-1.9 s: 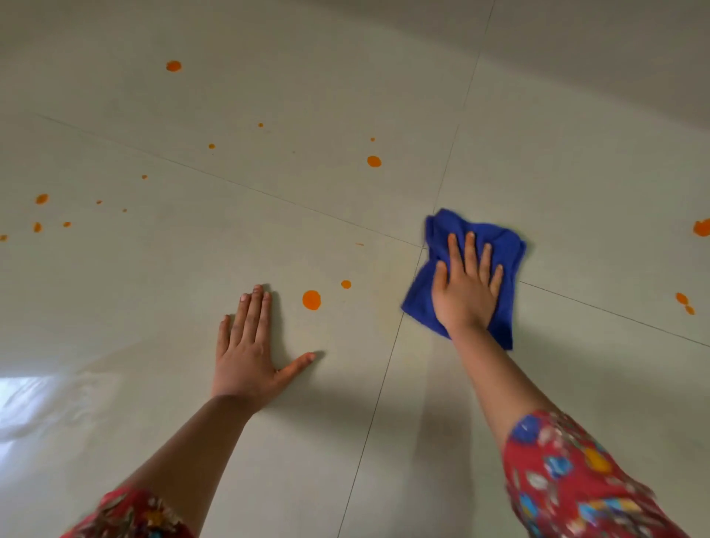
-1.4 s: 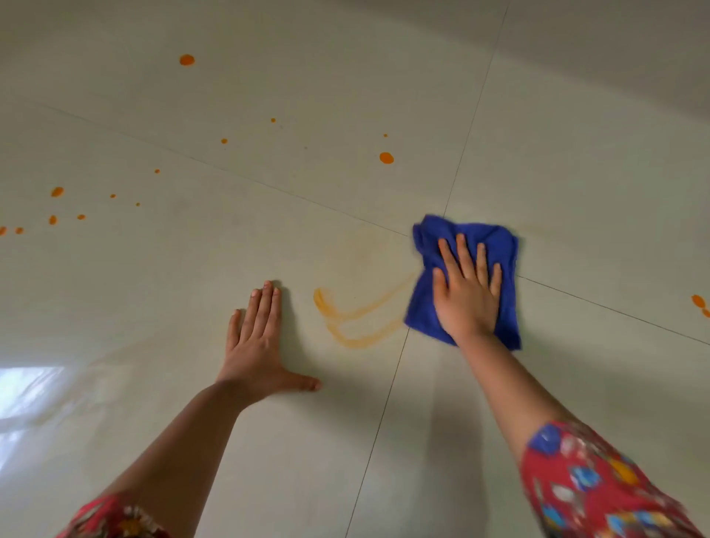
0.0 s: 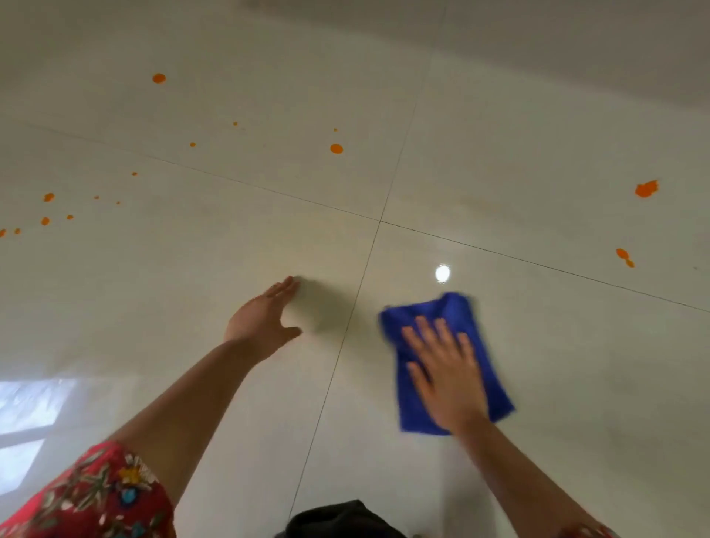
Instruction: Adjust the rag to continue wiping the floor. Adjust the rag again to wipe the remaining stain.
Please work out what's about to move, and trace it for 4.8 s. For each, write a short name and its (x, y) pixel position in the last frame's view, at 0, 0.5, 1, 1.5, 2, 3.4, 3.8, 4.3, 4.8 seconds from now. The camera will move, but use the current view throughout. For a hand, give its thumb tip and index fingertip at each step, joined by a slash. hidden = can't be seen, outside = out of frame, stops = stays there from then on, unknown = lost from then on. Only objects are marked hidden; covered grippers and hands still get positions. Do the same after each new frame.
blue rag: (443, 364) (461, 366) (443, 320) (460, 319) (468, 288) (482, 236) (573, 270) (669, 282) (699, 285)
left hand: (300, 331)/(295, 274) (356, 321)/(352, 300) (386, 291)/(382, 282) (446, 273)/(433, 260) (458, 249)/(446, 266) (429, 201)/(440, 203) (528, 222)/(522, 207) (559, 250)/(555, 220) (575, 250)/(565, 188)
right hand: (414, 362)/(413, 328) (433, 360)/(431, 329) (422, 296)/(411, 283) (542, 282)/(470, 267) (513, 269)/(485, 263) (535, 248)/(562, 238) (611, 270)/(594, 250) (652, 266)/(673, 261) (702, 262)/outside

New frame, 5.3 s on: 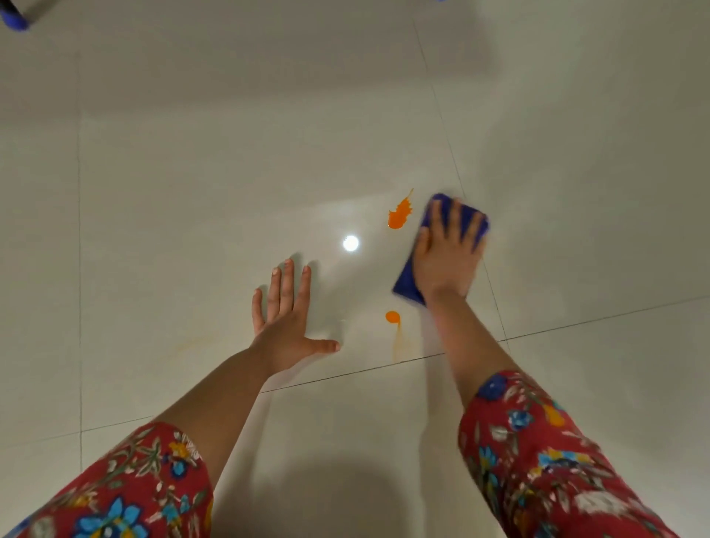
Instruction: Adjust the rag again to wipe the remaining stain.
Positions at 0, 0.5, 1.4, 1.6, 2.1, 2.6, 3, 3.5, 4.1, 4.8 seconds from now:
blue rag: (443, 252) (394, 218) (442, 196) (344, 241) (354, 236) (369, 339) (413, 309) (310, 263) (223, 365) (193, 356)
left hand: (343, 344)/(305, 264) (343, 345)/(304, 264) (343, 344)/(295, 266) (343, 345)/(297, 265) (343, 346)/(296, 265) (341, 343)/(299, 266) (313, 367)/(274, 309) (240, 376)/(179, 329) (160, 417)/(131, 343) (38, 484)/outside
right hand: (429, 231)/(444, 206) (375, 205)/(375, 177) (427, 175)/(442, 151) (319, 232)/(313, 203) (331, 223)/(329, 193) (347, 327)/(345, 291) (397, 289)/(412, 258) (285, 251)/(291, 219) (188, 365)/(183, 330) (160, 344)/(164, 304)

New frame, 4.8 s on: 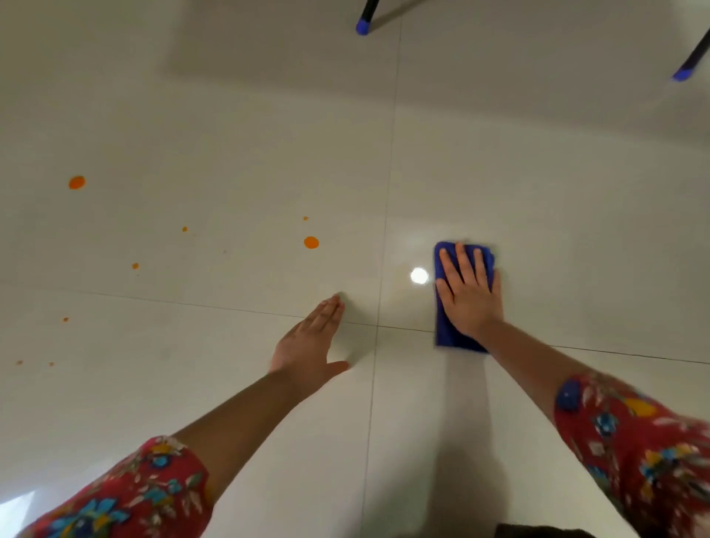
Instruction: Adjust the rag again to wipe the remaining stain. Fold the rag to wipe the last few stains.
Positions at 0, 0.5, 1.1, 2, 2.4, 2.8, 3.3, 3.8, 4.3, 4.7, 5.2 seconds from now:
blue rag: (465, 296) (380, 313) (291, 363) (289, 296) (295, 244) (303, 208) (256, 209) (224, 201) (219, 221) (236, 325) (226, 347)
left hand: (352, 352)/(339, 292) (288, 364)/(269, 305) (245, 371)/(226, 324) (223, 385)/(188, 310) (221, 385)/(189, 307) (202, 365)/(141, 302) (199, 356)/(131, 302) (199, 356)/(132, 302) (199, 358)/(133, 302) (198, 357)/(146, 309) (212, 328)/(231, 332)
right hand: (442, 279)/(447, 250) (347, 298)/(360, 264) (275, 387)/(255, 354) (265, 310)/(248, 286) (267, 244)/(261, 219) (276, 209)/(277, 182) (229, 212)/(225, 187) (199, 207)/(194, 181) (192, 227)/(184, 202) (243, 306)/(227, 311) (223, 347)/(236, 348)

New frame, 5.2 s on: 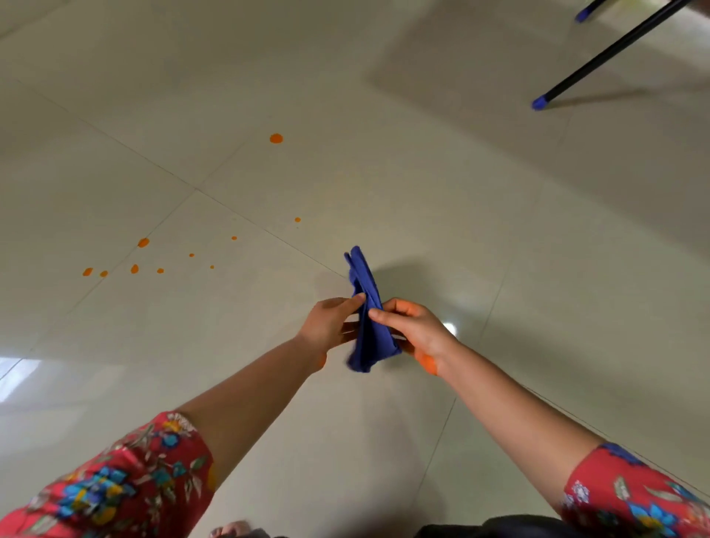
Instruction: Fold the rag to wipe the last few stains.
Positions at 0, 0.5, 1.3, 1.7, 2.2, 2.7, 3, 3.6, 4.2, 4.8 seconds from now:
blue rag: (368, 314) (383, 346) (424, 363) (376, 356) (418, 304) (382, 347) (408, 298) (388, 325) (373, 307) (320, 323)
left hand: (363, 294)/(370, 304) (393, 315)/(393, 319) (403, 331)/(416, 304) (346, 287)/(372, 332) (373, 284)/(364, 279) (336, 310)/(339, 284) (364, 267)/(390, 221) (345, 331)/(354, 326) (328, 288)/(329, 275) (251, 297)/(256, 267)
right hand: (368, 313)/(380, 318) (400, 319)/(392, 323) (464, 297)/(429, 308) (436, 327)/(415, 339) (450, 296)/(461, 290) (446, 338)/(453, 310) (481, 289)/(479, 251) (439, 351)/(444, 344) (388, 302)/(390, 291) (291, 308)/(302, 278)

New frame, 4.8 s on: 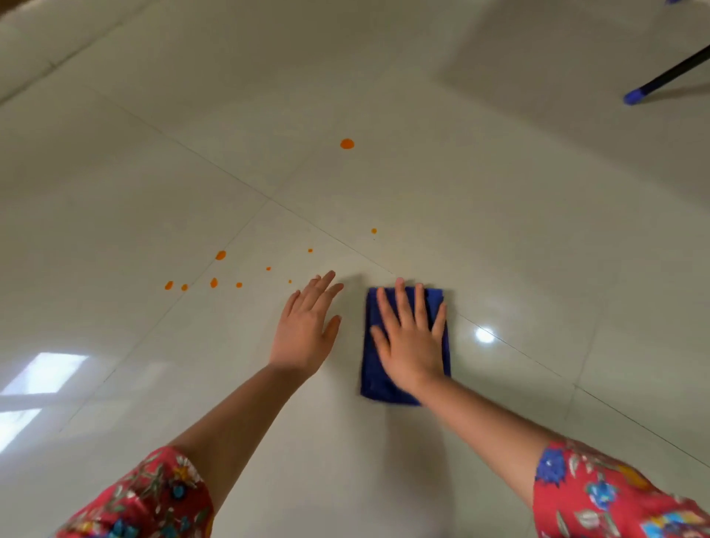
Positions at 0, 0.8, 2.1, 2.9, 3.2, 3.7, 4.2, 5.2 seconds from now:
blue rag: (405, 345) (359, 281) (260, 274) (230, 271) (258, 353) (399, 292) (417, 245) (370, 140)
left hand: (334, 315)/(339, 283) (231, 293)/(225, 261) (149, 319)/(140, 285) (159, 317)/(157, 288) (174, 318)/(163, 288) (244, 297)/(239, 265) (334, 272)/(287, 209) (338, 269)/(288, 206)
right hand: (374, 328)/(383, 294) (337, 276)/(344, 246) (240, 270)/(246, 241) (204, 279)/(200, 255) (232, 371)/(226, 336) (376, 287)/(389, 264) (398, 246)/(396, 221) (348, 138)/(358, 119)

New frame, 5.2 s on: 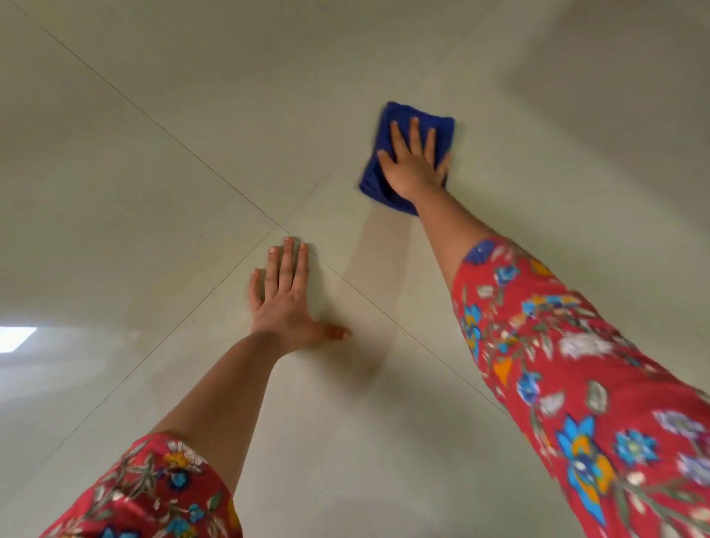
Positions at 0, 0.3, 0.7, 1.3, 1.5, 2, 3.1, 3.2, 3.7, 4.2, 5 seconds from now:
blue rag: (408, 158) (412, 216) (363, 239) (425, 245) (444, 159) (415, 161) (529, 292) (488, 285) (533, 311) (642, 425) outside
left hand: (355, 333)/(300, 242) (352, 332)/(298, 239) (354, 332)/(299, 239) (353, 332)/(298, 239) (356, 331)/(299, 237) (354, 332)/(299, 237) (351, 333)/(302, 241) (352, 332)/(306, 244) (499, 452)/(499, 339) (582, 521)/(594, 404) (544, 480)/(559, 436)
right hand: (383, 153)/(397, 127) (389, 221)/(386, 192) (340, 252)/(329, 221) (400, 242)/(398, 214) (419, 149)/(435, 124) (386, 149)/(400, 122) (503, 279)/(519, 253) (462, 278)/(473, 246) (508, 311)/(509, 277) (611, 416)/(618, 383) (660, 516)/(686, 496)

